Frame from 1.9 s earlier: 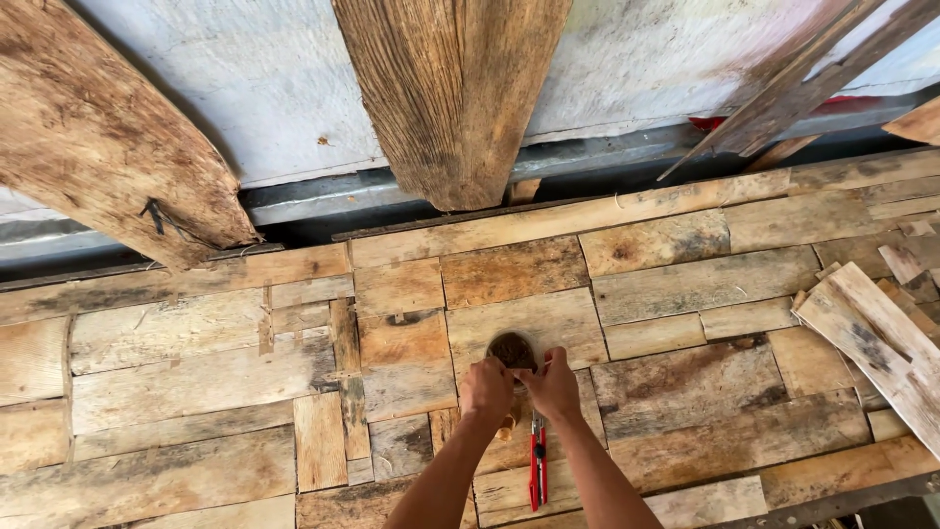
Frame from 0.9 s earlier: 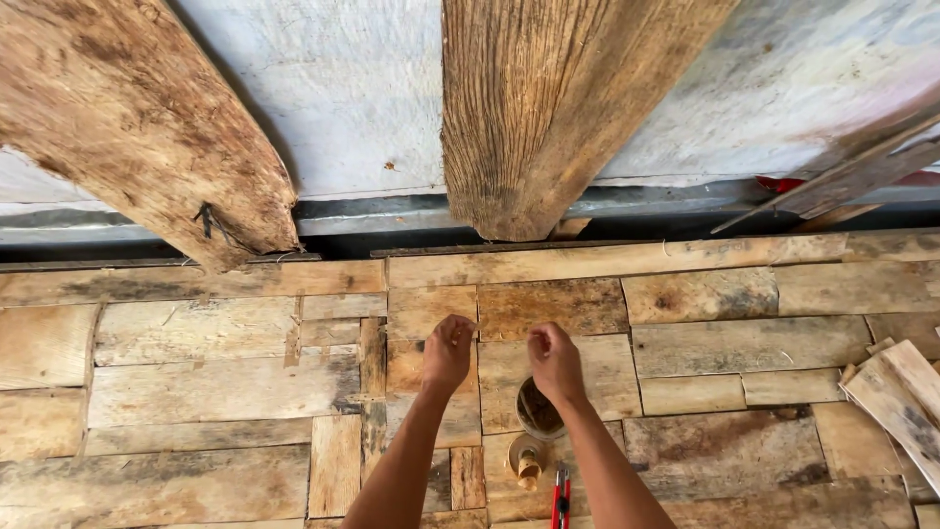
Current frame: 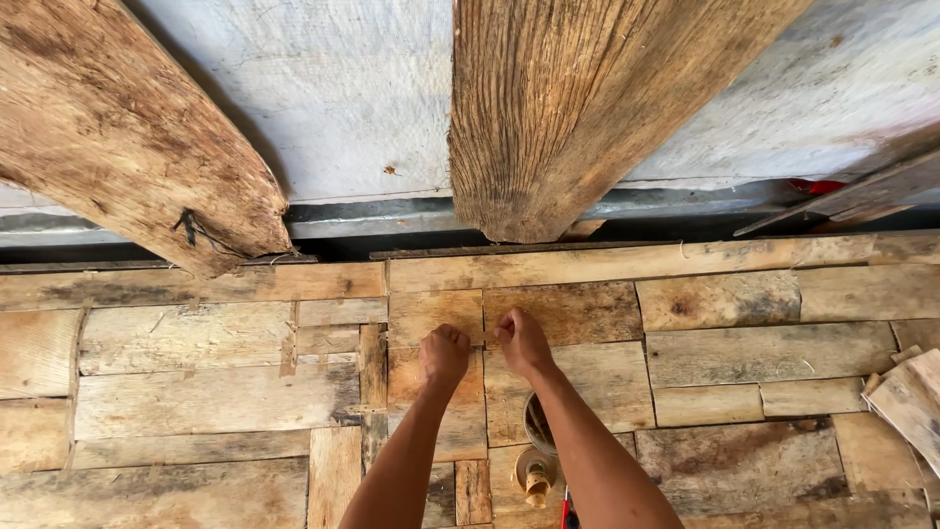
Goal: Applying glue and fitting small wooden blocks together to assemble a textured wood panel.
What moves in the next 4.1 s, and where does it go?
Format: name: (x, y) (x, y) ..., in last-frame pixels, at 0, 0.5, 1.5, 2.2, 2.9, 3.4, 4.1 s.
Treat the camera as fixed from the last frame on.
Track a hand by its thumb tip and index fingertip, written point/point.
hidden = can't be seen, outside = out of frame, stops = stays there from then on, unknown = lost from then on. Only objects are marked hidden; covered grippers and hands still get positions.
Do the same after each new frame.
right hand: (496, 329)/(503, 332) (494, 333)/(502, 333) (485, 334)/(502, 332) (483, 338)/(504, 334) (478, 333)/(505, 330) (475, 337)/(503, 331) (480, 328)/(505, 321)

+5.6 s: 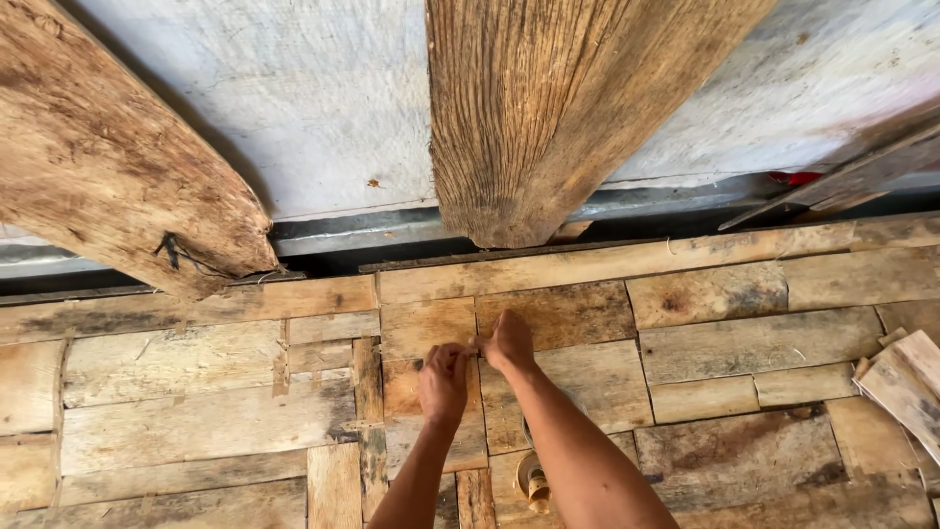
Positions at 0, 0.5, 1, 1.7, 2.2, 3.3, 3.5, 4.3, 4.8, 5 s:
left hand: (462, 350)/(462, 353) (450, 354)/(448, 353) (448, 355)/(444, 353) (447, 354)/(441, 352) (444, 353)/(438, 350) (439, 350)/(436, 348) (440, 355)/(439, 348) (469, 387)/(448, 351) (464, 393)/(447, 348) (462, 393)/(447, 350)
right hand: (469, 340)/(493, 334) (468, 345)/(499, 335) (473, 343)/(500, 337) (477, 344)/(502, 335) (476, 344)/(501, 338) (471, 338)/(499, 333) (481, 333)/(506, 336) (566, 432)/(551, 414) (501, 351)/(480, 343) (494, 344)/(474, 343)

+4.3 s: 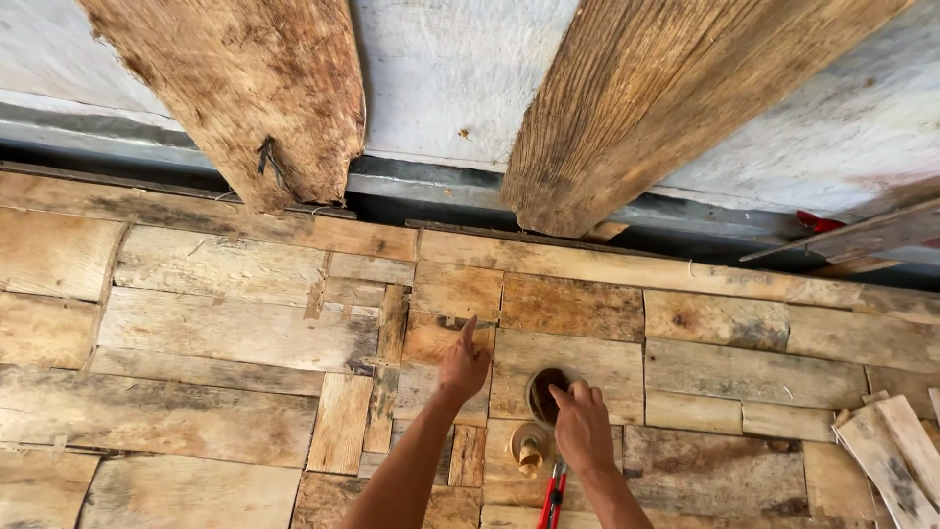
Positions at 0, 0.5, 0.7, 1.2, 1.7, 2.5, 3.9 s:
right hand: (565, 406)/(554, 389) (519, 323)/(502, 311) (513, 316)/(494, 311) (516, 315)/(496, 312) (519, 316)/(495, 312) (522, 318)/(500, 312) (523, 320)/(493, 310)

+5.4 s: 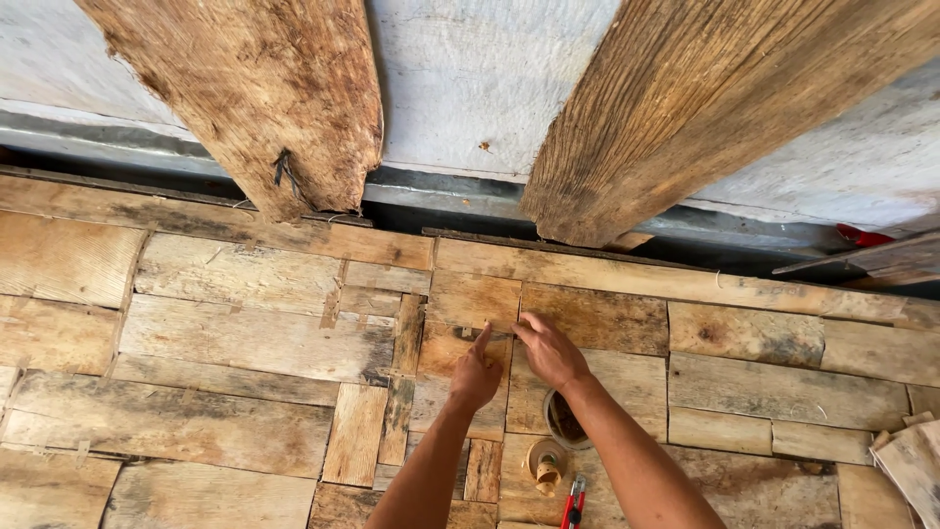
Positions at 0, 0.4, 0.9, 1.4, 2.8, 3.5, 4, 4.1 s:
short strip of brown paper tape: hidden hidden hidden hidden (534, 461) (559, 516) (574, 464) (574, 455)
left hand: (493, 364)/(485, 322) (491, 366)/(485, 322) (492, 364)/(486, 321) (496, 366)/(487, 323) (530, 455)/(525, 428) (546, 522)/(550, 522) (557, 465)/(554, 464) (558, 453)/(552, 453)
right hand: (534, 342)/(515, 328) (535, 341)/(524, 329) (539, 342)/(513, 321) (547, 353)/(509, 320) (549, 462)/(535, 461) (575, 513)/(573, 516) (593, 464)/(591, 459) (595, 455)/(593, 449)

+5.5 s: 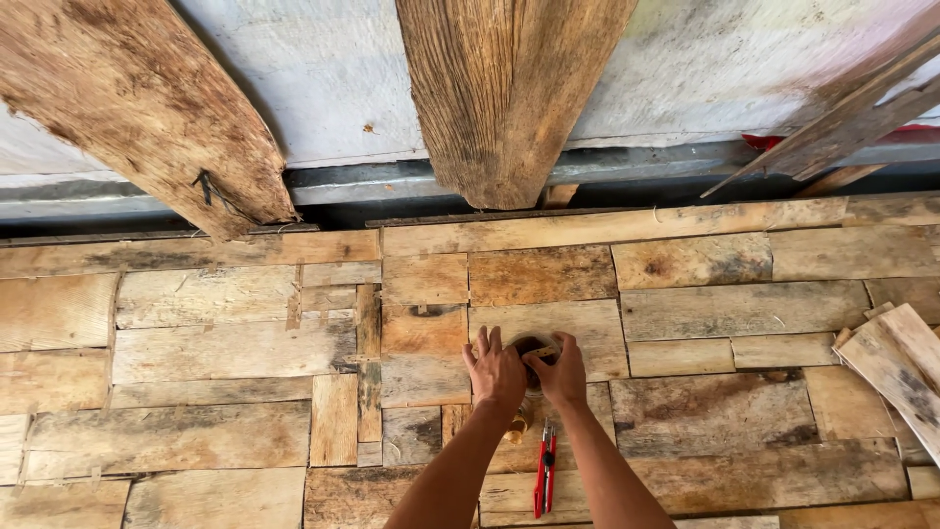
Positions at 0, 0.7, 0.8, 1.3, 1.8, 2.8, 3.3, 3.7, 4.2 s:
clear plastic cup with dark sponge: (533, 357) (537, 358) (537, 358) (533, 360) (561, 343) (565, 349) stops
short strip of brown paper tape: (530, 354) (535, 351) (532, 354) (509, 366) (444, 357) (452, 422) (447, 419) (451, 385) (461, 325)
left hand: (513, 368)/(506, 362) (515, 369)/(507, 366) (515, 370)/(509, 369) (499, 372)/(498, 372) (445, 365)/(443, 368) (434, 430)/(439, 426) (430, 424)/(437, 419) (431, 392)/(439, 386) (445, 327)/(444, 324)
right hand: (523, 357)/(557, 333) (524, 347)/(545, 345) (526, 345)/(546, 346) (548, 342)/(555, 339) (586, 339)/(587, 338) (472, 419)/(465, 424) (464, 414)/(459, 416) (471, 377)/(468, 382) (475, 324)/(476, 329)

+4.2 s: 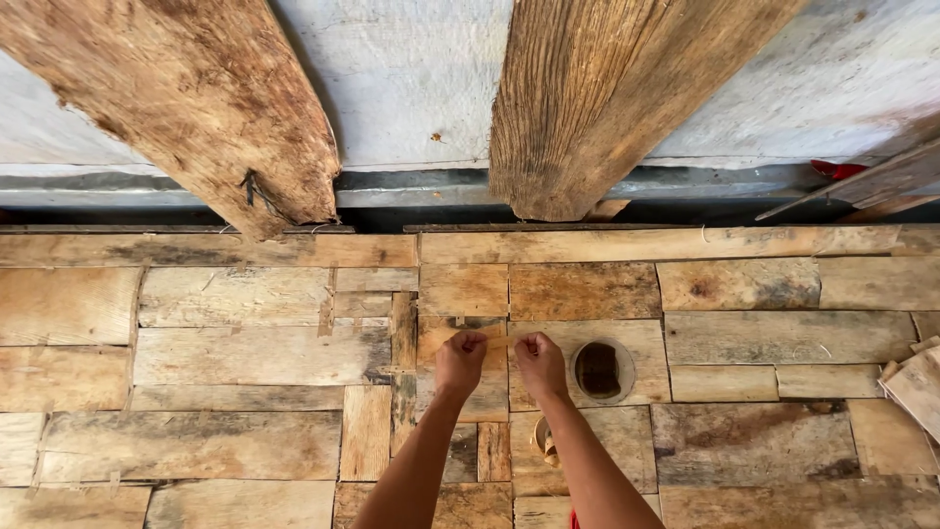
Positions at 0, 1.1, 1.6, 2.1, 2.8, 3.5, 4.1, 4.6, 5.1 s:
left hand: (483, 342)/(481, 338) (489, 331)/(484, 324) (489, 330)/(484, 323) (490, 328)/(485, 322) (494, 332)/(489, 326) (493, 334)/(492, 331) (500, 345)/(496, 345) (488, 350)/(486, 351) (486, 358)/(483, 358)
right hand: (514, 341)/(514, 345) (514, 335)/(522, 336) (508, 361)/(520, 325) (500, 365)/(516, 327) (493, 368)/(512, 324) (505, 327)/(518, 338) (506, 325)/(520, 336) (503, 335)/(527, 345) (507, 329)/(530, 339)

